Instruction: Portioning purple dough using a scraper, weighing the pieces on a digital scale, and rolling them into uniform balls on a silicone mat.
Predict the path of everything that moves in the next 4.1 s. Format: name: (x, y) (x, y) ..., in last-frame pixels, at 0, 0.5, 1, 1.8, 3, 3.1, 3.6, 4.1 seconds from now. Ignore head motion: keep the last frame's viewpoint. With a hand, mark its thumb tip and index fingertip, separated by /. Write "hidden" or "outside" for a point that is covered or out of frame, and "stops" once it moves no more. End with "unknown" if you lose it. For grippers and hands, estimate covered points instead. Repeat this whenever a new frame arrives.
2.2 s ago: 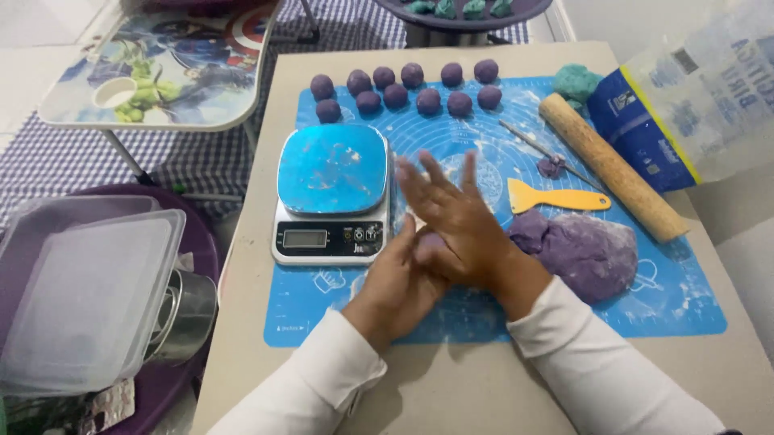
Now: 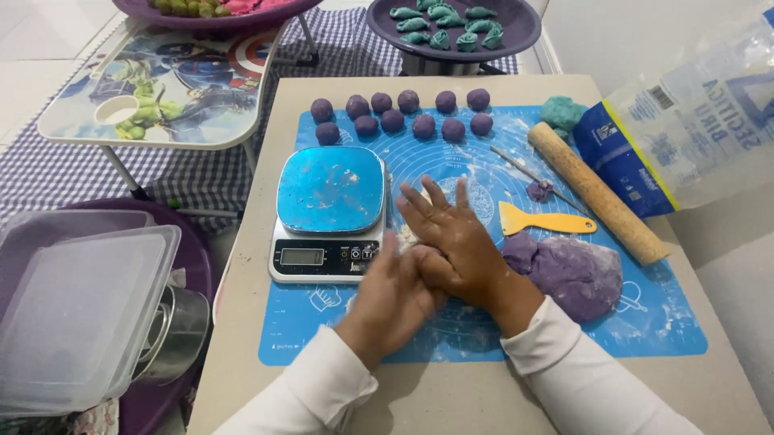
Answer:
purple dough ball: hidden hidden hidden hidden (416, 234) (417, 237) (388, 203) (310, 183)
left hand: (380, 219)/(442, 221) (382, 216)/(436, 226) (406, 237)/(444, 223) (350, 218)/(421, 211) (407, 228)/(411, 220) (410, 228)/(407, 216) (318, 194)/(309, 176) (229, 181)/(247, 170)
right hand: (408, 251)/(388, 205) (407, 246)/(389, 193) (399, 238)/(385, 204) (395, 257)/(375, 217) (425, 245)/(427, 217) (417, 255)/(419, 215) (390, 216)/(392, 188) (324, 189)/(308, 169)

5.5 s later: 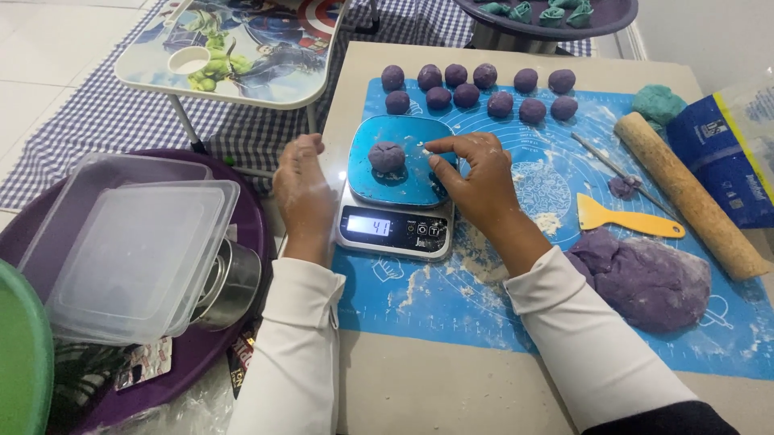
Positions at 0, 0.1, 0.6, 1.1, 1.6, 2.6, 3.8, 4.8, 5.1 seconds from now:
purple dough ball: (387, 158) (387, 158) (387, 158) (387, 158) (386, 156) (537, 219) (527, 220) (394, 157) (396, 156)
yellow plastic dough scraper: (623, 219) (623, 219) (623, 219) (623, 219) (623, 219) (628, 216) (549, 212) stops
left hand: (304, 139)/(320, 138) (292, 140)/(310, 137) (297, 135)/(319, 136) (277, 141)/(317, 140) (384, 175)/(369, 150) (551, 234)/(545, 193) (542, 228)/(537, 220) (413, 151)/(391, 139) (323, 134)/(324, 133)
right hand: (437, 157)/(428, 147) (437, 157)/(427, 148) (432, 163)/(423, 154) (432, 162)/(423, 154) (411, 174)/(406, 156) (633, 222)/(648, 216) (553, 195)/(549, 196) (541, 193)/(534, 190) (543, 191)/(537, 187)

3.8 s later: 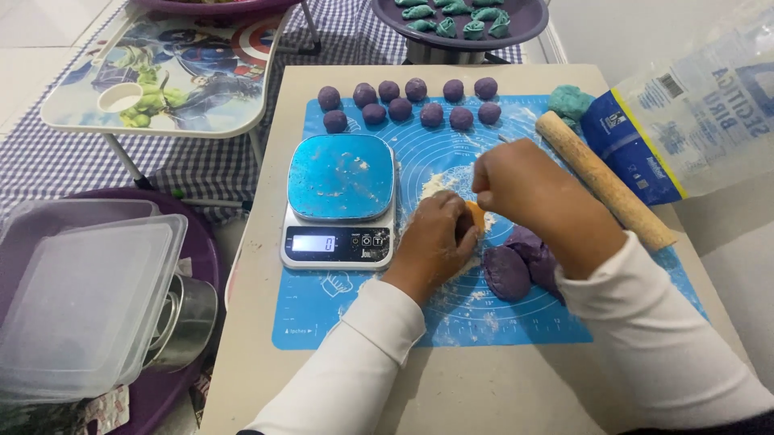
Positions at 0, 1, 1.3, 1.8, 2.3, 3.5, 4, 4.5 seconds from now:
purple dough ball: (461, 222) (328, 177) (330, 176) (330, 176) (342, 179) (453, 230) (441, 222) (441, 213)
yellow plastic dough scraper: (478, 213) (474, 213) (473, 212) (479, 212) (507, 209) (531, 212) stops
left hand: (474, 228)/(470, 221) (345, 169)/(324, 160) (254, 163)/(257, 161) (278, 165)/(280, 163) (356, 189)/(342, 169) (473, 233)/(461, 214) (443, 223)/(450, 204) (448, 220)/(445, 195)
right hand: (482, 196)/(480, 197) (472, 195)/(467, 193) (473, 193)/(467, 190) (488, 188)/(477, 185) (515, 200)/(520, 190) (463, 210)/(455, 214) (448, 225)/(452, 204) (448, 226)/(445, 196)

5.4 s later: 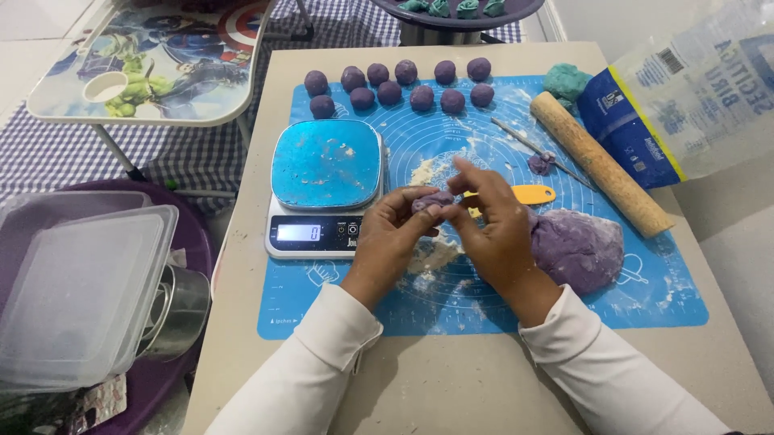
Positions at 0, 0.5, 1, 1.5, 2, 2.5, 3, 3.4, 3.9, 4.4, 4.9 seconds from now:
purple dough ball: (433, 204) (451, 200) (440, 203) (434, 209) (433, 211) (428, 228) (440, 240) (424, 230) (429, 227) (412, 219) (433, 214)
left hand: (438, 206)/(440, 189) (450, 215)/(451, 189) (441, 209)/(443, 192) (437, 205)/(442, 185) (422, 202)/(443, 188) (410, 196)/(439, 201) (436, 207)/(460, 229) (410, 205)/(429, 181) (419, 199)/(442, 206) (389, 189)/(420, 169) (417, 194)/(443, 189)
right hand: (450, 199)/(449, 170) (454, 191)/(443, 182) (443, 201)/(436, 179) (451, 215)/(430, 174) (432, 214)/(435, 203) (430, 219)/(436, 208) (434, 219)/(447, 201) (441, 212)/(438, 203) (429, 218)/(447, 205) (410, 241)/(426, 208) (428, 227)/(447, 193)

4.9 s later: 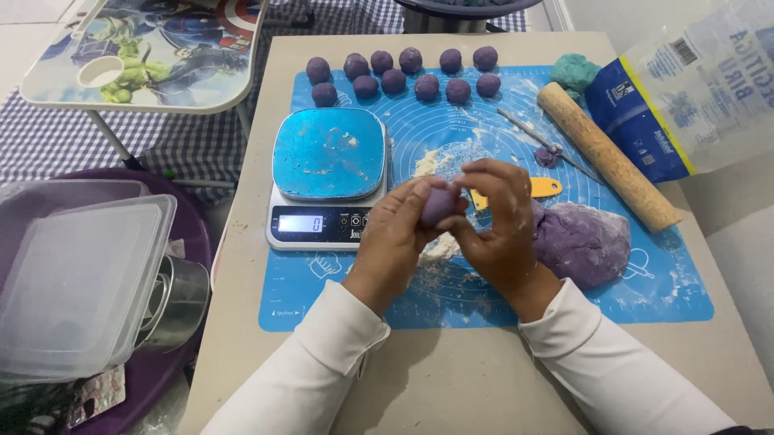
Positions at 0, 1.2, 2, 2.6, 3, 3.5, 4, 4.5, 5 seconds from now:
purple dough ball: (439, 205) (441, 203) (451, 200) (437, 207) (474, 177) (437, 239) (455, 191) (422, 204) (423, 220)
left hand: (424, 185)/(450, 180) (428, 188)/(440, 172) (424, 190)/(445, 177) (426, 187)/(447, 181) (388, 171)/(411, 154) (360, 172)/(375, 153) (437, 189)/(462, 178) (410, 194)/(426, 181) (405, 180)/(427, 211)
right hand: (434, 219)/(454, 185) (420, 226)/(436, 175) (432, 219)/(446, 178) (417, 235)/(427, 182) (460, 190)/(477, 157) (429, 248)/(419, 228) (441, 210)/(452, 169) (421, 226)/(427, 183) (416, 235)/(423, 182)

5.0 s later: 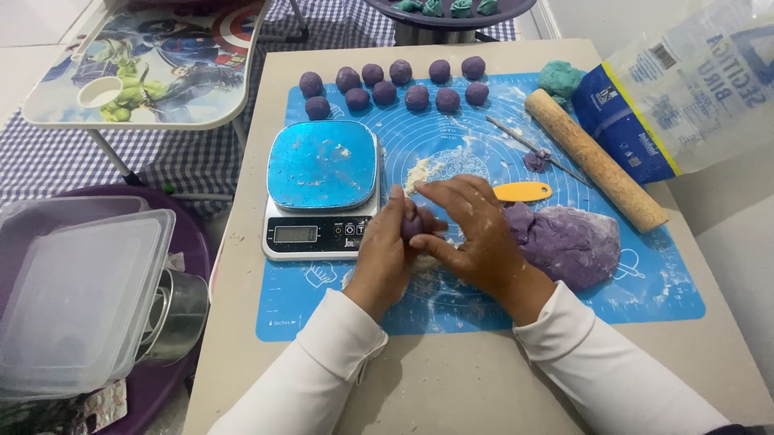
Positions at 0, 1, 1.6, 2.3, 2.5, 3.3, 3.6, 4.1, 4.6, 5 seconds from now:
purple dough ball: (415, 226) (423, 215) (488, 105) (503, 69) (507, 63) stops
oblong piece of purple dough: (490, 258) (490, 258) (490, 258) (490, 258) (490, 258) (499, 255) (497, 246) (489, 238) (454, 223) (453, 238)
left hand: (396, 188)/(418, 217) (373, 189)/(399, 168) (403, 193)/(415, 180) (408, 192)/(416, 184) (417, 198)/(420, 185) (497, 270)/(492, 233) (488, 246)/(497, 236) (488, 239)/(489, 231) (449, 229)/(456, 209) (447, 227)/(444, 223)
right hand: (408, 241)/(414, 189) (419, 226)/(427, 196) (486, 115)/(488, 99) (520, 71)/(503, 57) (526, 62)/(508, 30) (511, 189)/(514, 185) (510, 195)/(515, 176) stops

